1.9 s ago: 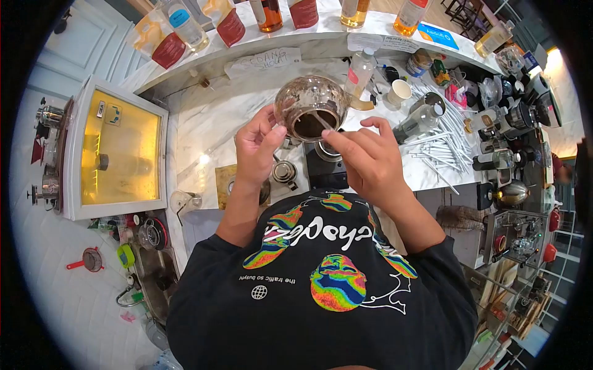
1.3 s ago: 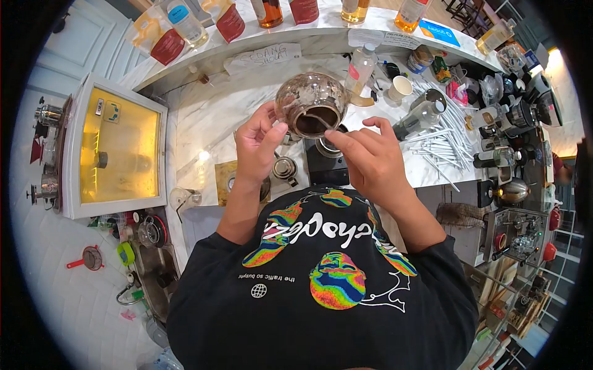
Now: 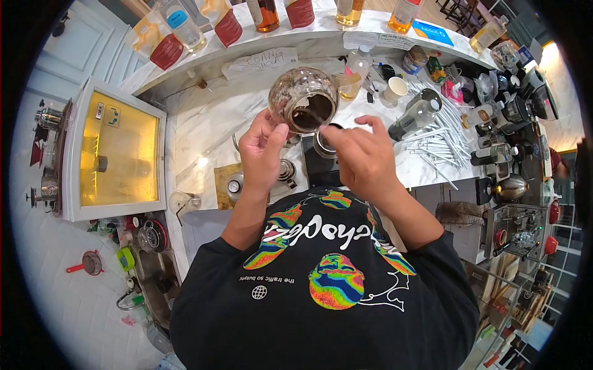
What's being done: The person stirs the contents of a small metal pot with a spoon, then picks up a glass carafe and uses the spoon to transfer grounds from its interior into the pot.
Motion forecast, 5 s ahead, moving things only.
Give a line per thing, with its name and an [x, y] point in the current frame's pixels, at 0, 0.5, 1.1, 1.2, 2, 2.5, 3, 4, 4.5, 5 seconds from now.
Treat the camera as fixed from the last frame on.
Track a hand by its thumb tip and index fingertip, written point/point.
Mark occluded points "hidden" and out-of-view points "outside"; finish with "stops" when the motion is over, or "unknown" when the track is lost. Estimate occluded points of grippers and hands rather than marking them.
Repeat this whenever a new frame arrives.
round glass carafe with spout: [304, 99] [302, 99] [298, 98] [299, 99] [304, 97] [308, 96] [309, 97] [306, 101] [312, 106] [318, 103]
metal spoon: [319, 120] [313, 120] [311, 114] [313, 114] [321, 106] [323, 108] [323, 111] [328, 117] [338, 121] [350, 108]
left hand: [283, 123]/[274, 140] [285, 125]/[276, 140] [284, 123]/[274, 139] [286, 121]/[276, 138] [291, 118]/[282, 134] [296, 115]/[286, 131] [300, 118]/[291, 130] [300, 131]/[292, 145] [306, 135]/[299, 150] [313, 130]/[305, 145]
right hand: [336, 147]/[323, 131] [330, 148]/[319, 128] [331, 141]/[318, 120] [327, 143]/[317, 123] [340, 126]/[327, 106] [339, 132]/[325, 116] [338, 135]/[327, 116] [342, 133]/[338, 118] [354, 139]/[349, 122] [363, 132]/[357, 111]

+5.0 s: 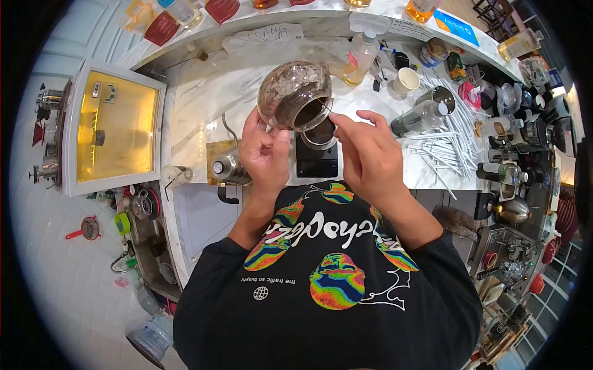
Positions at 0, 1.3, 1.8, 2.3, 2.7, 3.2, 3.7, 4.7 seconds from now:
round glass carafe with spout: [296, 96] [287, 107] [283, 110] [280, 113] [281, 114] [283, 112] [292, 110] [262, 106]
metal spoon: [325, 108] [315, 132] [314, 138] [309, 145] [311, 148] [314, 146] [320, 145] [354, 118]
left hand: [284, 128]/[277, 142] [273, 137]/[277, 122] [270, 143]/[276, 129] [267, 149]/[268, 129] [267, 148]/[261, 121] [269, 148]/[268, 126] [274, 142]/[274, 141] [250, 132]/[261, 136]
right hand: [339, 137]/[331, 115] [335, 155]/[326, 138] [337, 153]/[327, 144] [331, 161]/[320, 153] [333, 162]/[323, 155] [335, 167]/[325, 155] [338, 161]/[328, 148] [377, 121]/[365, 114]

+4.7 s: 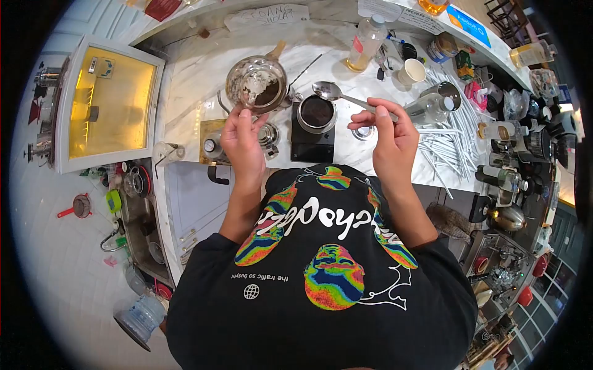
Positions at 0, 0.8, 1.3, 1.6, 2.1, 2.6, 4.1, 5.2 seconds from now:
round glass carafe with spout: [257, 83] [267, 102] [265, 104] [269, 102] [279, 96] [297, 84] [267, 95] [294, 83]
metal spoon: [354, 101] [305, 136] [300, 145] [299, 143] [297, 142] [321, 105] [295, 132] [319, 102]
left hand: [243, 109]/[254, 114] [251, 142]/[258, 133] [250, 144]/[256, 134] [254, 143]/[254, 127] [255, 137]/[259, 133] [285, 117]/[275, 134] [252, 133]/[261, 124] [280, 115]/[273, 130]
right hand: [379, 106]/[366, 98] [328, 161]/[318, 149] [321, 168]/[311, 157] [321, 167]/[313, 153] [322, 165]/[309, 151] [352, 103]/[333, 99] [320, 159]/[308, 144] [351, 97]/[331, 96]

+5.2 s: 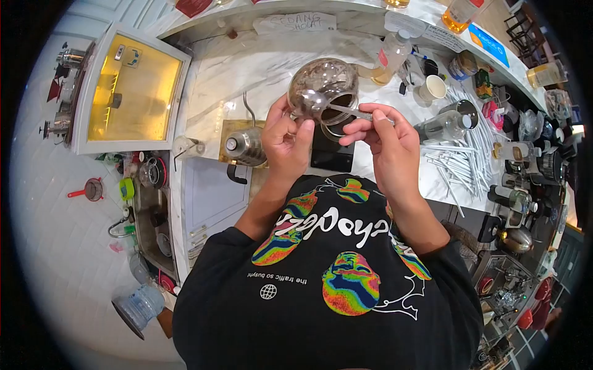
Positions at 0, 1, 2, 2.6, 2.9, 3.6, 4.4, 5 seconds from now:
round glass carafe with spout: [323, 91] [302, 99] [280, 94] [272, 81] [268, 74] [264, 74] [291, 77] [290, 74]
metal spoon: [347, 110] [359, 130] [283, 130] [278, 119] [277, 107] [269, 107] [311, 93] [357, 124]
left hand: [308, 120]/[300, 134] [286, 127]/[288, 138] [259, 125]/[263, 131] [257, 117]/[256, 88] [254, 107]/[265, 96] [250, 108]/[256, 109] [280, 104]/[275, 117] [277, 93]/[276, 108]
right hand: [377, 108]/[358, 106] [387, 151]/[379, 136] [303, 156]/[289, 141] [299, 138]/[283, 126] [298, 138]/[276, 116] [292, 130]/[271, 114] [336, 92]/[323, 91] [368, 145]/[367, 129]

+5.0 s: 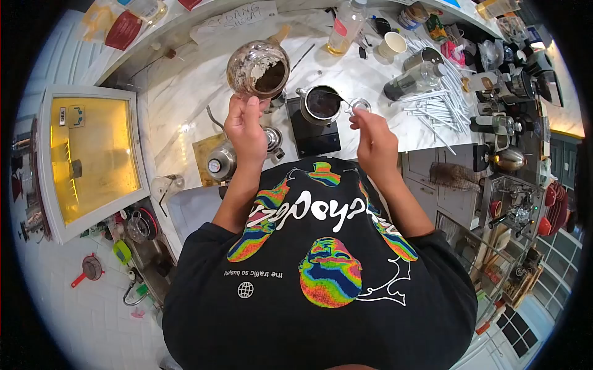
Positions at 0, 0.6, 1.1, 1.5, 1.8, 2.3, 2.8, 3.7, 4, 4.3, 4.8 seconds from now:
round glass carafe with spout: [258, 70] [271, 86] [254, 90] [254, 93] [254, 93] [257, 82] [255, 83] [279, 75] [296, 79] [299, 77] [268, 72]
metal spoon: [346, 102] [304, 115] [279, 120] [279, 131] [284, 129] [290, 116] [291, 115] [306, 109] [317, 95] [334, 87] [365, 100]
left hand: [252, 95]/[255, 111] [259, 124]/[252, 95] [246, 131]/[247, 108] [245, 136]/[252, 137] [243, 135]/[245, 109] [245, 121]/[253, 107] [248, 119]/[252, 109] [261, 111]/[253, 123] [283, 108]/[270, 124] [285, 99]/[279, 118] [254, 93]/[263, 86]
right hand: [363, 119]/[358, 104] [334, 131]/[318, 122] [307, 149]/[289, 129] [307, 151]/[289, 142] [312, 157]/[296, 138] [314, 139]/[299, 123] [317, 135]/[302, 125] [323, 123]/[314, 108] [350, 87]/[328, 87] [357, 83]/[339, 81] [388, 105]/[372, 99]

